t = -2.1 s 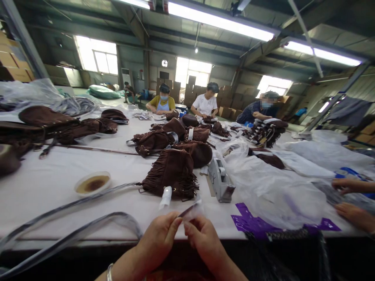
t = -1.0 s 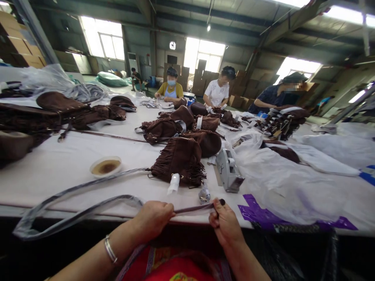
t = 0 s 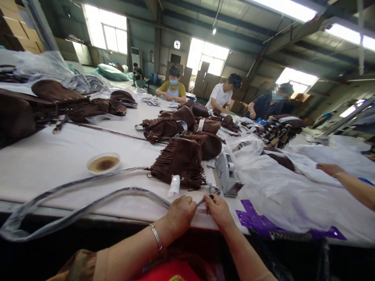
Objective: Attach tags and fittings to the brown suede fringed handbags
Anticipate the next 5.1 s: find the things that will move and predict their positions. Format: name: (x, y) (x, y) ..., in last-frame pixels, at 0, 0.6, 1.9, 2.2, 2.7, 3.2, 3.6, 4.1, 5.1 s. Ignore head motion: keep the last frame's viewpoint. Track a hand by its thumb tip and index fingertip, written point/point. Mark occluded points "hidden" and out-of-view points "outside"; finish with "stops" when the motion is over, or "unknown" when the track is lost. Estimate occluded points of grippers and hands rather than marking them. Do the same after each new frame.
plastic-wrapped handbag strap: (76, 212) (72, 213) hidden (47, 236) (34, 249) (57, 242) (72, 237) (73, 234) (78, 230)
right hand: (206, 195)/(205, 198) (201, 204)/(193, 202) unknown

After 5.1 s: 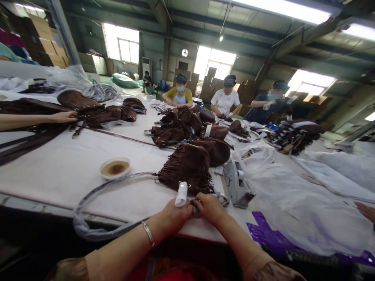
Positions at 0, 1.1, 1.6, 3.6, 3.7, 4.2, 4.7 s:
plastic-wrapped handbag strap: (91, 233) (97, 229) (103, 228) (124, 209) (125, 210) (133, 207) (136, 206)

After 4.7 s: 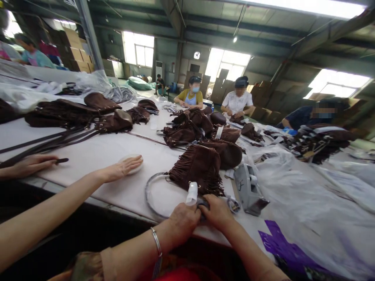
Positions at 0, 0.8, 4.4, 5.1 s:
plastic-wrapped handbag strap: (149, 200) (155, 201) (187, 199) (187, 199)
left hand: (196, 219)/(199, 218) (196, 219)/(198, 216) (186, 207)/(187, 208) (187, 206)/(187, 208)

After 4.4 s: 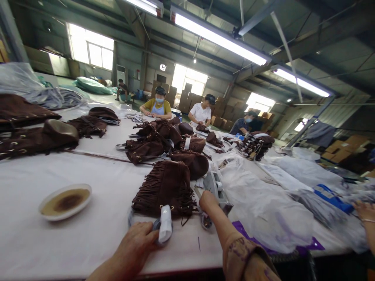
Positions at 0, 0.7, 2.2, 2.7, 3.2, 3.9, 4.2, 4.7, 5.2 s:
plastic-wrapped handbag strap: (156, 229) (157, 229) (156, 228) (156, 227) (156, 228) (156, 227) (158, 228) (165, 226) (171, 219)
small paper strip: hidden (198, 194) (198, 191) (199, 190) (198, 192) (200, 199) (197, 202) (186, 241) (180, 233)
left hand: (156, 240)/(156, 242) (156, 241)/(157, 242) (154, 240)/(157, 242) (156, 241)/(156, 241) (157, 242)/(157, 241) (156, 241)/(159, 240) (159, 241)/(158, 242) (160, 237)/(162, 238) (168, 229)/(165, 235)

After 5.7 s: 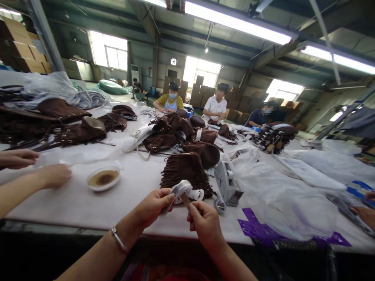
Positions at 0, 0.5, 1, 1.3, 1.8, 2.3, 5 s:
plastic-wrapped handbag strap: (181, 191) (183, 196) (184, 201) (185, 201) (186, 201) (188, 203) (189, 235)
small paper strip: (187, 202) (181, 190) (182, 193) (182, 193) (182, 193) (183, 195) (188, 233)
left hand: (176, 196)/(175, 202) (182, 205)/(183, 207) (181, 209)/(181, 213) (181, 210)/(182, 212) (182, 210)/(184, 212) (183, 211)/(180, 215) (193, 246)/(185, 245)
right hand: (188, 204)/(189, 213) (188, 202)/(181, 203) (190, 209)/(185, 207) (191, 209)/(188, 204) (187, 208)/(186, 213) (189, 207)/(187, 216) (191, 226)/(192, 238)

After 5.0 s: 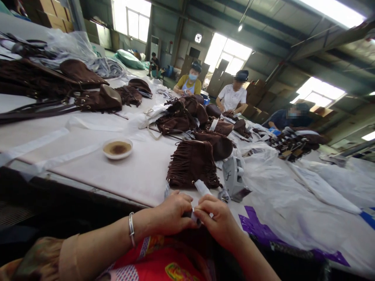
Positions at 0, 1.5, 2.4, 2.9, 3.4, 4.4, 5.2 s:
plastic-wrapped handbag strap: (194, 218) (192, 210) (199, 207) (201, 211) (202, 212) (202, 210) (204, 208)
small paper strip: (194, 215) (194, 210) (198, 211) (201, 216) (201, 216) (201, 215) (203, 216)
left hand: (196, 228)/(188, 225) (195, 219)/(190, 217) (202, 212)/(196, 218) (205, 217)/(198, 223) (205, 218)/(199, 224) (207, 219)/(202, 221) (202, 220)/(200, 223)
right hand: (198, 210)/(198, 221) (199, 218)/(194, 210) unknown

